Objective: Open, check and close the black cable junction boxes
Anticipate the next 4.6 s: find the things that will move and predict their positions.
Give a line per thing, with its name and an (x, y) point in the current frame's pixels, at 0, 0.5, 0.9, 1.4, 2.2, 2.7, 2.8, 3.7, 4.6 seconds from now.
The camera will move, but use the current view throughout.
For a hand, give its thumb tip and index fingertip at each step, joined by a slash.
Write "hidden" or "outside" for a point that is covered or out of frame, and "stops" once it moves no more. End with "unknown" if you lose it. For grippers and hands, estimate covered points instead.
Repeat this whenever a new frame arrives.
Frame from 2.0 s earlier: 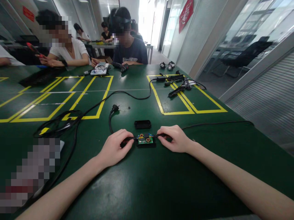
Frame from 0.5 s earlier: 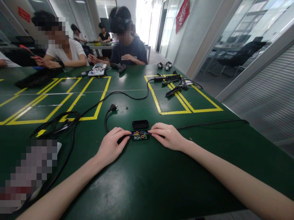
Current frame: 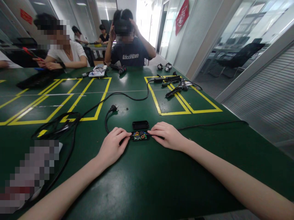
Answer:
black power cable with inline circuit board: (140, 136) (140, 135) (142, 135) (142, 138) (142, 138) (143, 138) (142, 138) (142, 139) (144, 141)
black junction box lid: (141, 125) (141, 125) (141, 125) (143, 128) (143, 129) (142, 130) (142, 130) (142, 136) (144, 139)
black junction box base shell: (140, 139) (140, 139) (142, 139) (143, 142) (143, 142) (143, 142) (143, 142) (142, 142) (144, 144)
left hand: (128, 137)/(131, 137) (130, 137)/(132, 140) (132, 141)/(135, 134) (134, 143)/(139, 134) (133, 143)/(134, 133) (133, 144)/(133, 130) (133, 144)/(134, 126) (133, 143)/(136, 136) (136, 145)/(137, 138)
right hand: (152, 136)/(147, 136) (151, 137)/(147, 137) (147, 134)/(143, 124) (150, 131)/(145, 124) (149, 131)/(146, 126) (149, 131)/(145, 126) (150, 131)/(145, 127) (149, 142)/(146, 138) (150, 145)/(139, 135)

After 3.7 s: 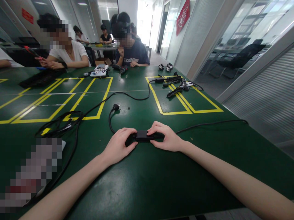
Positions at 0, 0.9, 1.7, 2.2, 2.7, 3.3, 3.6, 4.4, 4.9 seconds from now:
black power cable with inline circuit board: (144, 137) (145, 140) (145, 141) (146, 142) (145, 141) (146, 142) (146, 143) (147, 143) (198, 94)
black junction box lid: (144, 134) (145, 138) (145, 139) (146, 140) (145, 140) (146, 140) (146, 141) (147, 141) (201, 91)
black junction box base shell: (144, 141) (145, 143) (145, 144) (146, 145) (145, 144) (146, 144) (146, 145) (147, 146) (195, 94)
left hand: (135, 142)/(137, 134) (138, 144)/(139, 137) (138, 143)/(142, 137) (141, 146)/(144, 137) (142, 145)/(141, 139) (143, 146)/(142, 141) (144, 146)/(142, 140) (142, 145)/(146, 134) (138, 146)/(141, 141)
right hand: (151, 140)/(148, 137) (152, 144)/(141, 134) (148, 144)/(142, 136) (145, 147)/(142, 136) (144, 148)/(144, 137) (145, 149)/(144, 139) (145, 148)/(144, 139) (149, 151)/(147, 141) (199, 94)/(206, 97)

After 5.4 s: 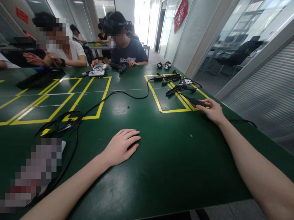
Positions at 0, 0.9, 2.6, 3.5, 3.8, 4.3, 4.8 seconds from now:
black power cable with inline circuit board: (198, 103) (199, 105) (203, 104) (149, 151) (148, 146) (146, 142) (143, 140)
black junction box lid: (198, 101) (199, 103) (198, 102) (143, 140) (141, 133) (140, 129) (140, 130)
black junction box base shell: (198, 105) (199, 107) (196, 106) (151, 162) stops
left hand: (137, 144)/(142, 140) (137, 143)/(141, 140) (137, 144)/(142, 140) (145, 159)/(143, 148) (144, 155)/(145, 137) (140, 145)/(141, 141) (138, 141)/(137, 140)
right hand: (193, 105)/(200, 103) (196, 107)/(198, 104) (199, 107)/(201, 104) (151, 156)/(143, 150) (149, 150)/(143, 144) (146, 148)/(142, 138) (147, 151)/(143, 136)

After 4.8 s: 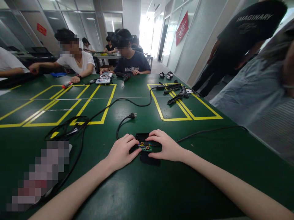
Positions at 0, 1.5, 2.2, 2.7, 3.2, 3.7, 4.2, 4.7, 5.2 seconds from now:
black power cable with inline circuit board: (145, 147) (144, 144) (145, 156) (145, 148) stops
black junction box base shell: (150, 159) (150, 159) (150, 159) (148, 149) stops
left hand: (140, 148)/(139, 147) (134, 143)/(137, 143) (134, 152)/(137, 154) (135, 147)/(139, 148) (135, 145)/(137, 146) (135, 145)/(137, 147) (137, 150)/(138, 148) (138, 148)/(138, 136) (137, 153)/(142, 134)
right hand: (149, 158)/(145, 143) (147, 147)/(144, 137) (154, 154)/(155, 156) (153, 147)/(153, 147) (153, 145)/(150, 146) (153, 151)/(150, 146) (152, 151)/(150, 147) (150, 148)/(145, 138) (153, 139)/(152, 135)

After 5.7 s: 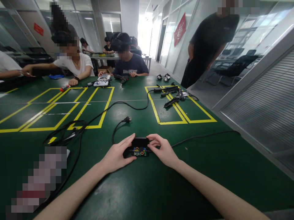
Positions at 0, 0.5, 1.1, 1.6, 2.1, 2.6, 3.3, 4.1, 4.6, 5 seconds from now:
black power cable with inline circuit board: (140, 152) (140, 152) (139, 152) (139, 153) (141, 153) (141, 153) (142, 153) (140, 156) (142, 157) (145, 156)
black junction box lid: (141, 142) (143, 145) (140, 144) (140, 148) (141, 150) (141, 151) (142, 151) (140, 154) (142, 155) (145, 154)
black junction box base shell: (141, 155) (140, 156) (140, 156) (140, 156) (141, 156) (141, 156) (142, 156) (140, 158) (142, 159) (145, 160)
left hand: (133, 157)/(136, 134) (132, 157)/(137, 136) (133, 157)/(138, 139) (134, 156)/(138, 147) (136, 158)/(139, 149) (135, 156)/(139, 149) (139, 156)/(140, 149) (140, 159)/(140, 151) (140, 160)/(142, 151) (138, 159)/(144, 151)
right hand: (148, 145)/(145, 138) (147, 146)/(145, 143) (146, 147)/(144, 144) (149, 154)/(144, 147) (149, 158)/(142, 149) (147, 154)/(143, 149) (144, 157)/(139, 148) (143, 158)/(140, 151) (144, 161)/(142, 154) (145, 166)/(144, 154)

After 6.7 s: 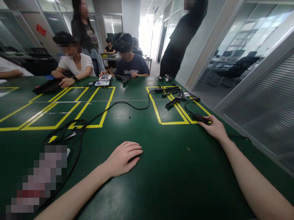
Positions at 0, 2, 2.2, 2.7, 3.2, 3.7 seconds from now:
black power cable with inline circuit board: (201, 119) (201, 121) (182, 126) (145, 156) (145, 152) (145, 153)
black junction box lid: (201, 117) (195, 118) (178, 122) (143, 149) (140, 141) (140, 140)
black junction box base shell: (200, 121) (193, 122) (176, 128) (148, 167) stops
left hand: (139, 157)/(144, 154) (139, 158)/(143, 157) (138, 158)/(143, 156) (141, 162)/(145, 154) (140, 162)/(143, 142) (140, 163)/(139, 149)
right hand: (198, 122)/(201, 119) (195, 123)/(197, 120) (178, 129)/(179, 124) (147, 162)/(141, 155) (147, 158)/(142, 150) (148, 158)/(142, 150)

